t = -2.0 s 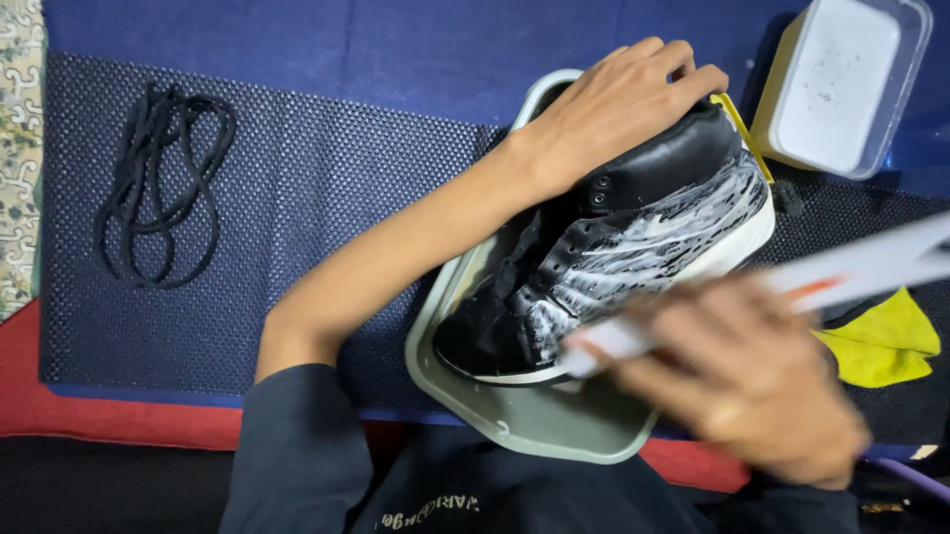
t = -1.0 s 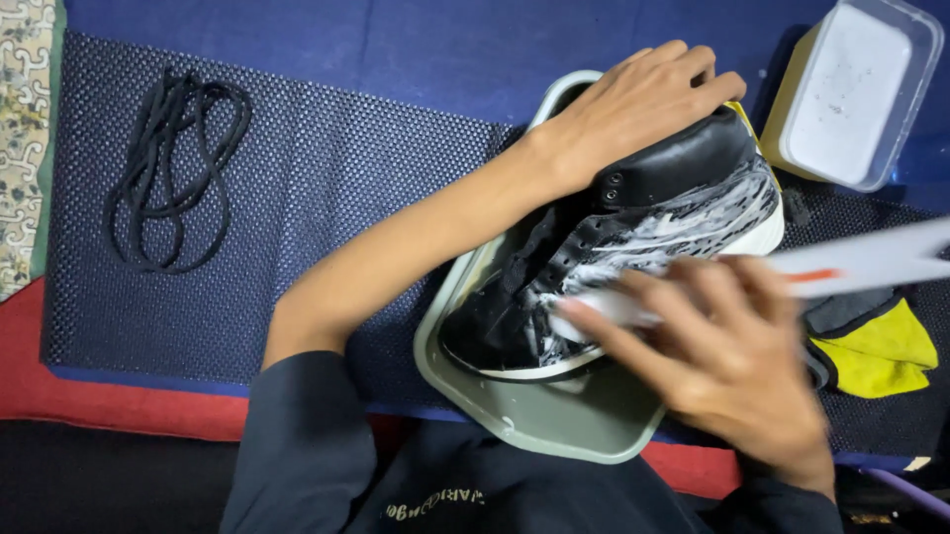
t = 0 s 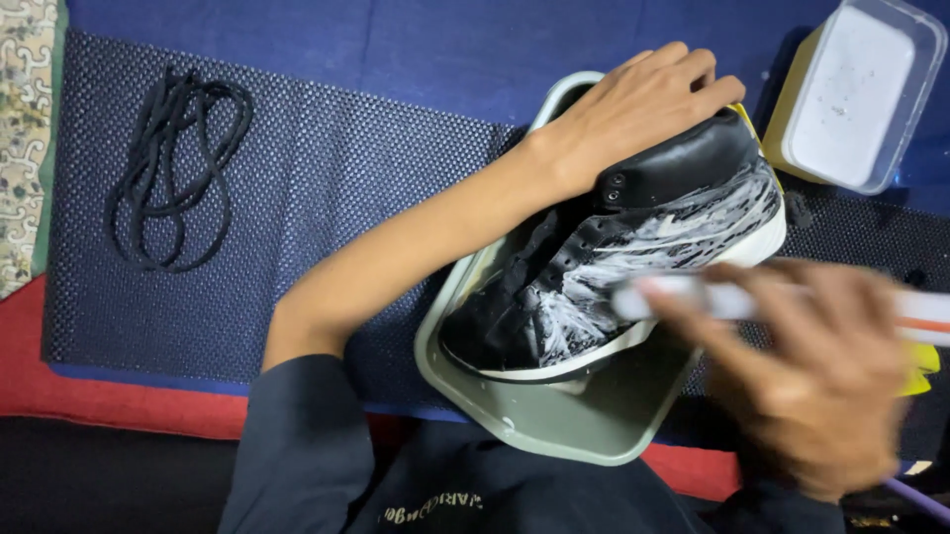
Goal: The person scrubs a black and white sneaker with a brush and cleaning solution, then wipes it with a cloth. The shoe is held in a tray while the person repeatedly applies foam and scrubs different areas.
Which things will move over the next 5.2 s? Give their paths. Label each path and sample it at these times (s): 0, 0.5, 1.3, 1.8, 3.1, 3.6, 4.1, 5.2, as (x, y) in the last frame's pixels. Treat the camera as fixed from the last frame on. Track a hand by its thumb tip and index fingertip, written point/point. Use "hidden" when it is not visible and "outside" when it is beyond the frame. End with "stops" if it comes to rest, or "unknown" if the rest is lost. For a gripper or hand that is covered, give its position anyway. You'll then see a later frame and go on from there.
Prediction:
black and white sneaker: (628, 255) (626, 252) (621, 245) (616, 236) (624, 245) (627, 255) (625, 257) (598, 260)
white long-handled scrub brush: (861, 311) (848, 259) (682, 256) (620, 259) (712, 276) (738, 298) (800, 268) (948, 197)
left hand: (680, 105)/(722, 97) (689, 109)/(721, 99) (696, 109)/(723, 97) (700, 113)/(720, 103) (688, 105)/(719, 99) (688, 109)/(722, 100) (676, 107)/(717, 101) (668, 110)/(722, 102)
right hand: (694, 293)/(656, 273) (670, 251)/(627, 241) (518, 319)/(511, 299) (502, 333)/(464, 324) (546, 337)/(548, 335) (584, 344)/(556, 349) (632, 331)/(645, 339) (792, 228)/(776, 276)

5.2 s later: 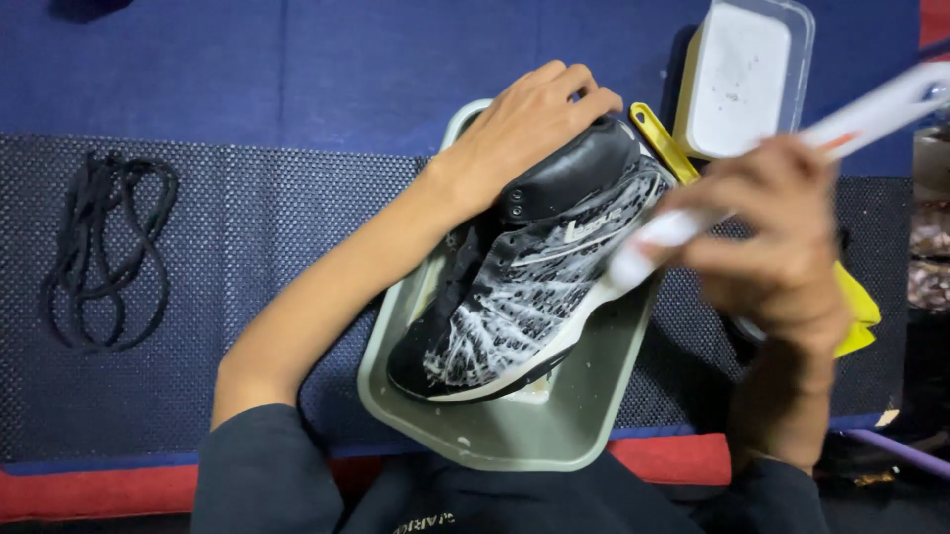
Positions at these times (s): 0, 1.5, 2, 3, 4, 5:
black and white sneaker: (534, 270) (545, 265) (549, 264) (542, 266) (542, 263) (597, 289)
white long-handled scrub brush: (794, 166) (780, 111) (780, 102) (720, 121) (725, 88) (747, 105)
left hand: (568, 121)/(612, 106) (594, 104)/(625, 90) (591, 99)/(623, 90) (591, 107)/(623, 98) (575, 115)/(594, 101) (656, 176)/(629, 161)
right hand: (673, 216)/(676, 261) (706, 161)/(673, 160) (696, 149)/(697, 170) (676, 157)/(674, 151) (656, 113)/(650, 97) (715, 187)/(692, 146)

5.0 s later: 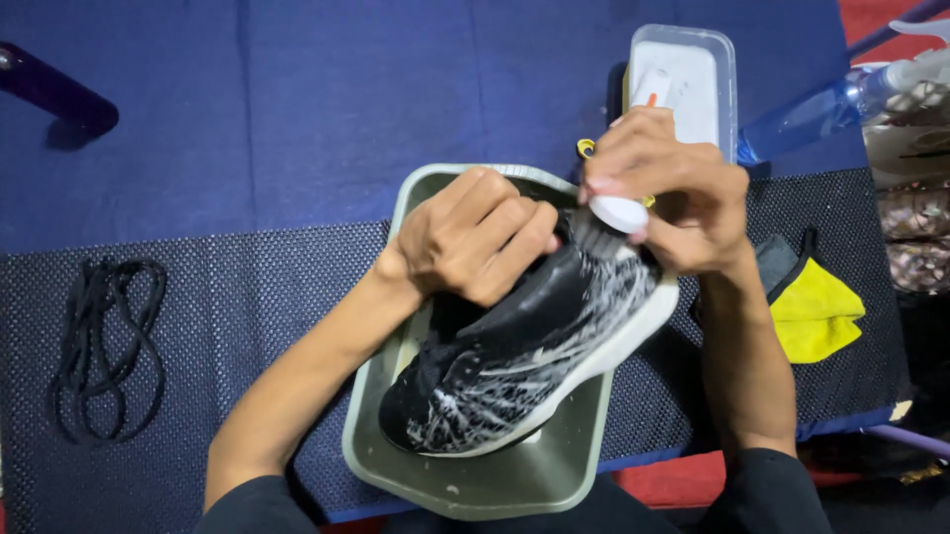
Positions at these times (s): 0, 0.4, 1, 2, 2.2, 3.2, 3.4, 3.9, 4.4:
black and white sneaker: (527, 338) (529, 339) (525, 325) (497, 325) (498, 321) (495, 317) (490, 316) (487, 324) (485, 322)
white long-handled scrub brush: (635, 156) (645, 158) (629, 162) (644, 135) (657, 149) (683, 178) (662, 210) (658, 222) (656, 200)
left hand: (558, 231)/(542, 216) (550, 232)/(534, 210) (539, 211)/(521, 196) (528, 167)/(512, 184) (518, 160)/(512, 178) (508, 153)/(512, 176) (515, 151)/(516, 171) stops
right hand: (623, 230)/(598, 196) (612, 218)/(612, 221) (608, 198)/(613, 167) (586, 210)/(548, 210) (592, 226)/(553, 226) (543, 286)/(544, 287) (509, 274)/(494, 293) (497, 265)/(471, 282) (503, 247)/(474, 260)

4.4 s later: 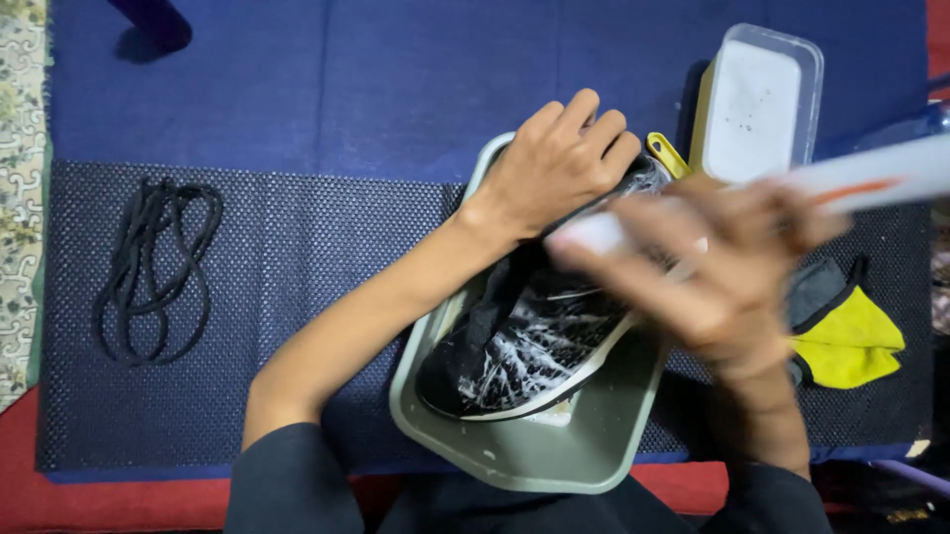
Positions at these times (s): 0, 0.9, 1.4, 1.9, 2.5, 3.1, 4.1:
black and white sneaker: (546, 300) (544, 311) (548, 305) (548, 299) (540, 303) (528, 315) (554, 292)
white long-handled scrub brush: (787, 194) (756, 269) (760, 262) (796, 240) (740, 177) (683, 171) (816, 170)
left hand: (613, 132)/(608, 154) (607, 137)/(608, 158) (593, 153)/(608, 151) (614, 168)/(612, 154) (606, 157)/(609, 155) (631, 183)/(613, 159) (636, 196)/(618, 155)
right hand: (598, 223)/(569, 232) (622, 242)/(540, 281) (557, 266)/(543, 277) (578, 255)/(577, 255) (548, 271)/(584, 271) (570, 263)/(535, 283) (641, 233)/(677, 243)

